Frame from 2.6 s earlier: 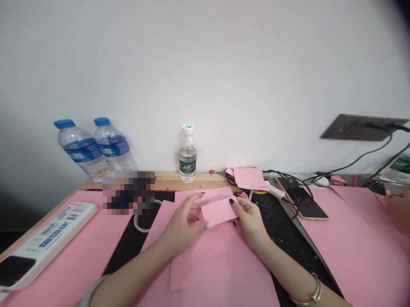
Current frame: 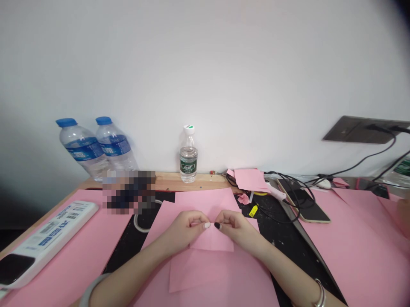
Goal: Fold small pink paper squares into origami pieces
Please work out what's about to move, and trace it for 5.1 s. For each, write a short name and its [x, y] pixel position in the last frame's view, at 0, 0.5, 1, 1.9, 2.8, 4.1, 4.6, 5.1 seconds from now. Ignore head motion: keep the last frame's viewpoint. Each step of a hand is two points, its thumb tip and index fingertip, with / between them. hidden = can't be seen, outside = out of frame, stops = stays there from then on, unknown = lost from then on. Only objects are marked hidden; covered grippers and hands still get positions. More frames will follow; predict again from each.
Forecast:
small pink paper square being folded: [212, 236] [210, 230] [217, 223] [215, 220] [212, 216] [213, 202] [210, 212] [212, 209]
left hand: [210, 223]/[209, 230] [208, 217]/[209, 222] [206, 212]/[204, 220] [203, 219]/[209, 209] [205, 209]/[206, 213] [207, 215]/[209, 214] [215, 219]/[216, 235] [205, 210]/[212, 229]
right hand: [214, 224]/[217, 228] [217, 216]/[220, 218] [224, 208]/[227, 215] [229, 203]/[224, 205] [220, 213]/[219, 212] [227, 206]/[232, 212] [215, 226]/[214, 224] [221, 212]/[225, 234]

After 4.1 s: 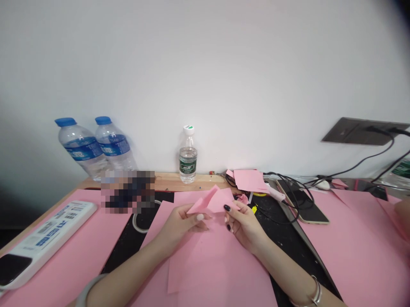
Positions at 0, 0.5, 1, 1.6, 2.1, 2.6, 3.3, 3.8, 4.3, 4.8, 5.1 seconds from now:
small pink paper square being folded: [212, 203] [209, 213] [211, 210] [208, 211] [210, 227] [210, 220] [210, 229] [211, 225] [213, 230] [209, 213] [209, 204]
left hand: [206, 216]/[208, 214] [214, 220]/[215, 236] [205, 211]/[211, 230] [200, 209]/[204, 221] [205, 225]/[211, 229] [204, 217]/[207, 226] [204, 216]/[195, 228] [204, 215]/[202, 222] [205, 219]/[193, 228] [202, 210]/[197, 222] [201, 208]/[201, 211]
right hand: [226, 206]/[231, 213] [214, 227]/[214, 225] [221, 213]/[224, 235] [223, 212]/[221, 214] [214, 231]/[215, 224] [217, 218]/[219, 220] [216, 221]/[220, 213] [221, 217]/[222, 214] [219, 217]/[219, 219] [223, 210]/[224, 207] [226, 210]/[226, 203]

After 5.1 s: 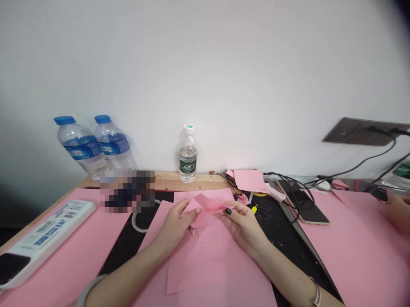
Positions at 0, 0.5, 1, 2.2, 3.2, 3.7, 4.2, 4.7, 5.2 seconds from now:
small pink paper square being folded: [209, 204] [211, 200] [215, 205] [212, 207] [209, 200] [212, 220] [215, 220] [216, 216] [216, 214]
left hand: [201, 208]/[200, 211] [203, 211]/[196, 198] [205, 213]/[209, 220] [193, 207]/[196, 203] [201, 207]/[198, 215] [212, 225]/[207, 233] [217, 222]/[215, 231] [215, 220]/[212, 240] [215, 219]/[213, 235]
right hand: [226, 210]/[226, 203] [227, 206]/[228, 207] [227, 206]/[226, 202] [232, 207]/[229, 202] [225, 206]/[227, 214] [219, 216]/[220, 225] [223, 213]/[228, 234] [219, 216]/[222, 239] [218, 218]/[222, 240]

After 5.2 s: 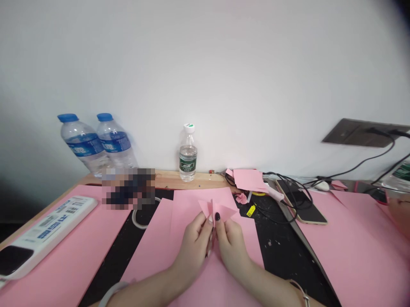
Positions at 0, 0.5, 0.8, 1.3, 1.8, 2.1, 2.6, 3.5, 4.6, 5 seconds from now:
small pink paper square being folded: [215, 211] [215, 211] [216, 209] [214, 217] [208, 209] [208, 209] [211, 217] [218, 235] [208, 217] [208, 219]
left hand: [214, 216]/[211, 232] [214, 217]/[214, 231] [211, 214]/[210, 228] [212, 214]/[209, 218] [205, 209]/[197, 207] [207, 210]/[207, 211] [211, 218]/[201, 229] [224, 236]/[222, 233] [205, 209]/[199, 226] [205, 209]/[195, 226]
right hand: [217, 216]/[220, 237] [216, 220]/[217, 238] [224, 214]/[225, 230] [218, 218]/[220, 229] [216, 218]/[220, 231] [216, 216]/[220, 231] [215, 215]/[221, 227] [219, 210]/[224, 225] [215, 212]/[213, 219] [213, 214]/[214, 227]

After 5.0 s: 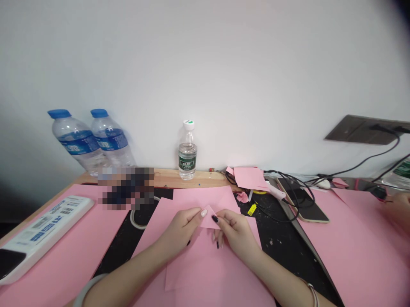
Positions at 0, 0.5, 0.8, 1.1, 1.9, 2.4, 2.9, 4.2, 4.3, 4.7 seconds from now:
small pink paper square being folded: [209, 219] [208, 221] [210, 227] [208, 221] [203, 219] [206, 223] [208, 221] [209, 220] [209, 220] [210, 226]
left hand: [205, 209]/[195, 227] [211, 220]/[206, 233] [213, 226]/[198, 233] [212, 220]/[204, 228] [210, 222]/[206, 225] [213, 230]/[211, 227] [212, 228]/[214, 226] [214, 225]/[214, 226] [215, 226]/[213, 228] [215, 232]/[214, 233]
right hand: [213, 214]/[215, 227] [214, 214]/[218, 229] [213, 217]/[220, 231] [213, 215]/[219, 227] [213, 230]/[213, 227] [210, 223]/[216, 225] [213, 211]/[219, 221] [222, 205]/[220, 217] [219, 208]/[221, 219] [211, 215]/[219, 224]

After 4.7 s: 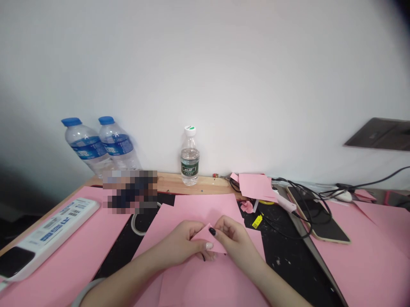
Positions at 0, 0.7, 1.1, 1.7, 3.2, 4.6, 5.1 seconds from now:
small pink paper square being folded: [209, 239] [209, 242] [209, 245] [211, 237] [210, 241] [207, 238] [211, 220]
left hand: [214, 245]/[214, 246] [215, 249]/[217, 252] [217, 254]/[218, 254] [219, 239]/[213, 252] [220, 249]/[213, 261] [219, 252]/[211, 269] [209, 228]/[198, 240]
right hand: [211, 227]/[219, 236] [212, 230]/[223, 248] [213, 231]/[227, 246] [216, 225]/[227, 242] [217, 225]/[224, 244] [215, 232]/[221, 251] [215, 225]/[219, 240]

